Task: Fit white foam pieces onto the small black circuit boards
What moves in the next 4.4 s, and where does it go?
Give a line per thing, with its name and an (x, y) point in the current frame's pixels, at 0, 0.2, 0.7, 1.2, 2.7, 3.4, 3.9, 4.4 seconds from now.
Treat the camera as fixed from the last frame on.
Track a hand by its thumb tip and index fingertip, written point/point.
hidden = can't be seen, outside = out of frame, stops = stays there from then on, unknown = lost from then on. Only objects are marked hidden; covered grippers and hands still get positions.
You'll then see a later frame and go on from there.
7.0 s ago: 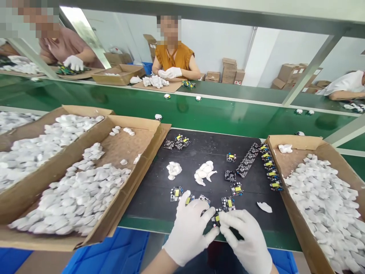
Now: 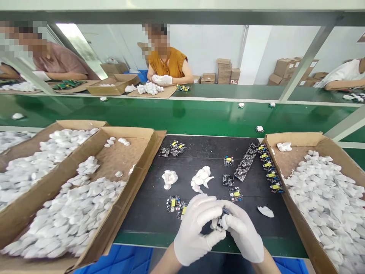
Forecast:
left hand: (222, 226)/(222, 212) (224, 227)/(227, 218) (227, 230)/(224, 212) (225, 235)/(219, 208) (229, 231)/(229, 209) (232, 246)/(231, 208) (231, 251)/(230, 211) (232, 234)/(230, 211)
right hand: (221, 215)/(217, 218) (225, 211)/(217, 216) (222, 209)/(216, 216) (221, 214)/(213, 213) (223, 222)/(221, 230) (226, 212)/(231, 236) (224, 223)/(227, 239) (219, 220)/(222, 231)

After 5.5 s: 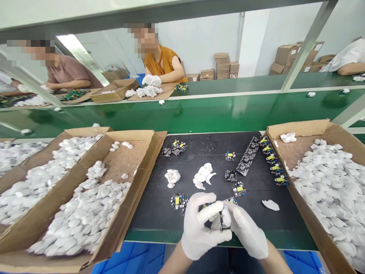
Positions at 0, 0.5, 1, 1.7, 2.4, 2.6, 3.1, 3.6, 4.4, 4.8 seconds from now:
small black circuit board: (222, 221) (224, 220) (218, 220) (210, 238) hidden hidden (10, 208) (85, 166) (128, 138) (191, 130)
white foam piece: (226, 218) (228, 222) (222, 223) (208, 236) hidden hidden (12, 212) (87, 171) (126, 144) (186, 131)
left hand: (232, 231)/(220, 205) (234, 243)/(229, 207) (225, 227)/(228, 214) (222, 224)/(216, 203) (177, 247)/(161, 237) (154, 234)/(125, 227) (145, 184)/(127, 150) unknown
right hand: (230, 206)/(227, 225) (221, 217)/(222, 222) (220, 217)/(219, 229) (217, 217)/(214, 227) outside/(142, 267) outside/(126, 248) (76, 186)/(122, 182) (139, 155)/(150, 165) (150, 147)/(159, 152) (189, 130)/(195, 138)

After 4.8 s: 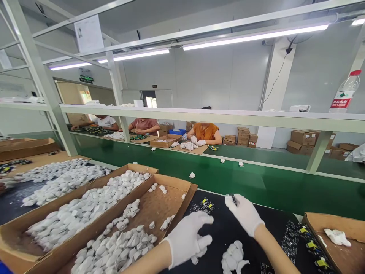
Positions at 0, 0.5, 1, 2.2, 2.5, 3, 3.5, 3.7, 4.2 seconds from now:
small black circuit board: (234, 200) (267, 198) stops
white foam piece: (230, 200) (266, 196) stops
left hand: (210, 237)/(215, 223) (197, 256)/(198, 252) (212, 238)/(203, 235) (203, 240)/(212, 235) (205, 246)/(215, 245) (203, 257)/(212, 266) (207, 256)/(216, 261) (215, 273)/(226, 264) outside
right hand: (227, 197)/(229, 206) (254, 188)/(256, 189) (208, 249)/(203, 238) (243, 249)/(231, 239) (245, 248)/(241, 239) outside (228, 272)/outside (229, 266)/outside outside

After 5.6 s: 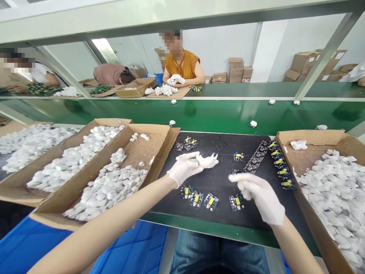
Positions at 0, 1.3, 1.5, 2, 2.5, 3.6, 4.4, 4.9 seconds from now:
small black circuit board: (212, 202) (212, 202) (212, 202) (212, 202) (212, 202) (214, 203) (219, 174) (225, 171)
white foam piece: hidden hidden hidden hidden hidden (227, 198) (230, 174) (231, 172)
clump of white foam pieces: (208, 161) (210, 167) stops
left hand: (203, 163)/(203, 153) (200, 161)/(197, 160) (202, 164)/(199, 162) (195, 165)/(198, 163) (193, 170)/(202, 166) (212, 208)/(216, 192) (221, 181)/(219, 168) (231, 178)/(227, 162)
right hand: (240, 181)/(230, 177) (207, 170)/(208, 160) (207, 171)/(208, 160) (207, 173)/(207, 161) (220, 161)/(216, 156) (238, 210)/(227, 196) (227, 176)/(224, 165) (227, 168)/(219, 163)

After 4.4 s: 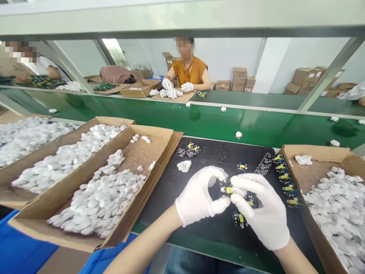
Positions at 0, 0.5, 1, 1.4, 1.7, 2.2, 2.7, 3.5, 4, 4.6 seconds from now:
small black circuit board: (226, 190) (232, 186) (231, 192) (233, 196) (233, 195) (231, 196) (229, 188) (231, 188) (226, 184) (227, 186)
white foam piece: (238, 192) (239, 189) (238, 192) (239, 196) (238, 195) (237, 195) (234, 189) (235, 189) (231, 185) (231, 187)
left hand: (228, 199)/(227, 184) (237, 195)/(234, 176) (238, 200)/(240, 180) (242, 211)/(241, 183) (242, 204)/(244, 180) (241, 212)/(240, 185) (239, 201)/(241, 180) (239, 199)/(238, 181) (233, 185)/(237, 175) (238, 197)/(237, 176)
right hand: (235, 194)/(232, 182) (235, 185)/(225, 177) (238, 182)/(233, 190) (236, 182)/(232, 195) (233, 188)/(231, 196) (231, 190)/(228, 197) (231, 184)/(225, 190) (231, 187)/(229, 199) (231, 187)/(233, 196) (234, 183)/(233, 203)

